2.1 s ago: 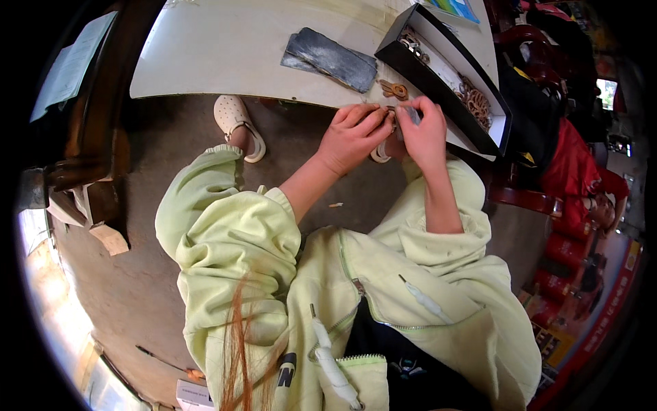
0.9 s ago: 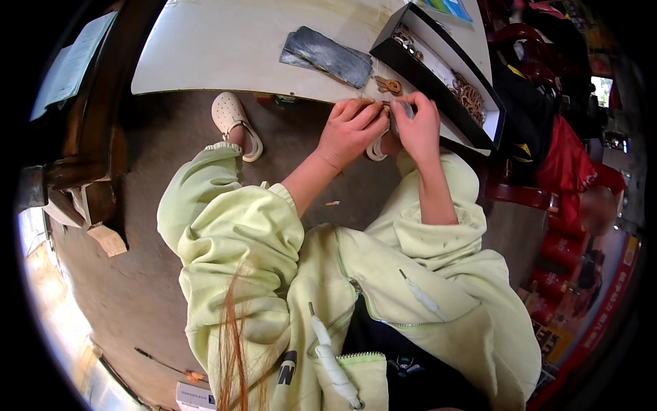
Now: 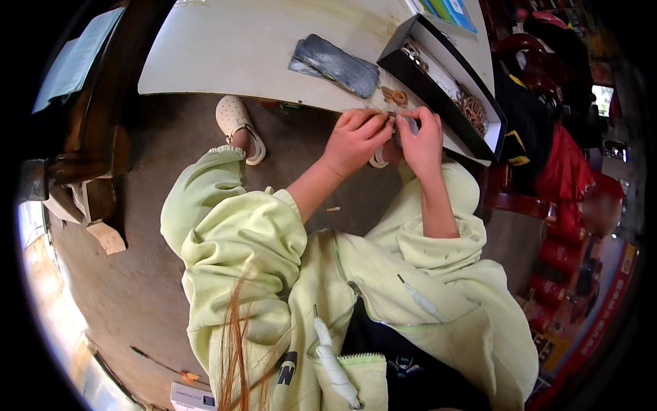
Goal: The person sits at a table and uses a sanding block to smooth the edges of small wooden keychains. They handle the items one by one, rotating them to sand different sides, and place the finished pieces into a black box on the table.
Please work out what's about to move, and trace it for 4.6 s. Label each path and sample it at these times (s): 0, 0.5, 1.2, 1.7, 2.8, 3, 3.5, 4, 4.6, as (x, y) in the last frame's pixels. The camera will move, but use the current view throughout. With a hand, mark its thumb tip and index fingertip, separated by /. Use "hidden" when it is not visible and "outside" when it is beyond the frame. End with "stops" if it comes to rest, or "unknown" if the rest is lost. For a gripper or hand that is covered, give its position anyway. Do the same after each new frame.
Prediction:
small gray sanding block: (410, 125) (409, 123) (410, 117) (416, 124) (406, 119) (399, 114) (402, 115) (412, 118) (412, 117)
right hand: (400, 115)/(406, 114) (399, 115)/(407, 114) (398, 113)/(406, 111) (405, 116)/(409, 112) (394, 118)/(397, 111) stops

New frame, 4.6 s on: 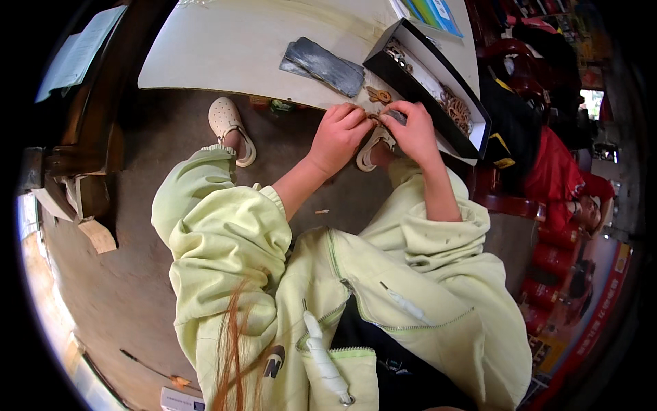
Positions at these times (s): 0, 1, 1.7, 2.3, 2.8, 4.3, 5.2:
small gray sanding block: (396, 117) (388, 114) (404, 122) (379, 114) (388, 121) (379, 111) (411, 114)
dark brown wooden keychain: (372, 116) (367, 115) (360, 114) (361, 107) (365, 114) (360, 111) (360, 108)
left hand: (365, 131)/(371, 122) (365, 130)/(372, 122) (349, 134)/(363, 121) (359, 129)/(362, 121) (359, 129)/(363, 121) (357, 131)/(364, 122) (351, 130)/(359, 118)
right hand: (381, 116)/(383, 109) (380, 115)/(383, 108) (395, 115)/(395, 114) (369, 113)/(374, 109) (374, 116)/(378, 114) (367, 108)/(371, 103) (408, 104)/(406, 100)

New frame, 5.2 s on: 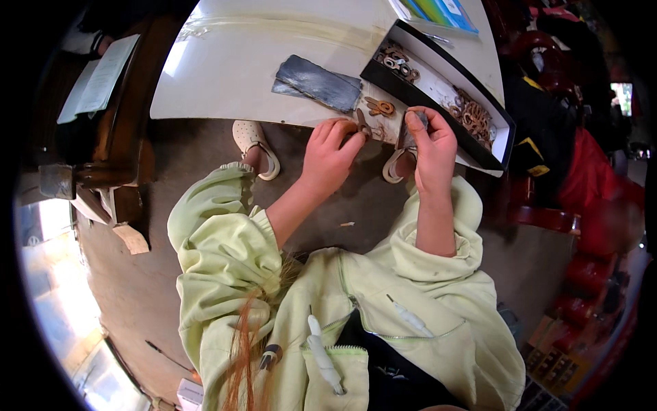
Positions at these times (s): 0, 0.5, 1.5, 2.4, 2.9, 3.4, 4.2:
small gray sanding block: (415, 125) (427, 136) (372, 123) (352, 111) (360, 116) (368, 123) (361, 116)
dark brown wooden keychain: (362, 122) (351, 123) (330, 123) (326, 118) stops
left hand: (355, 146)/(361, 133) (346, 141)/(331, 126) (314, 137)/(319, 120) (327, 156)/(334, 128) stops
right hand: (410, 114)/(409, 110) (427, 124)/(422, 121) (359, 120)/(364, 113) (343, 116)/(352, 101) (347, 119)/(356, 106) (351, 122)/(359, 109) (346, 116)/(354, 105)

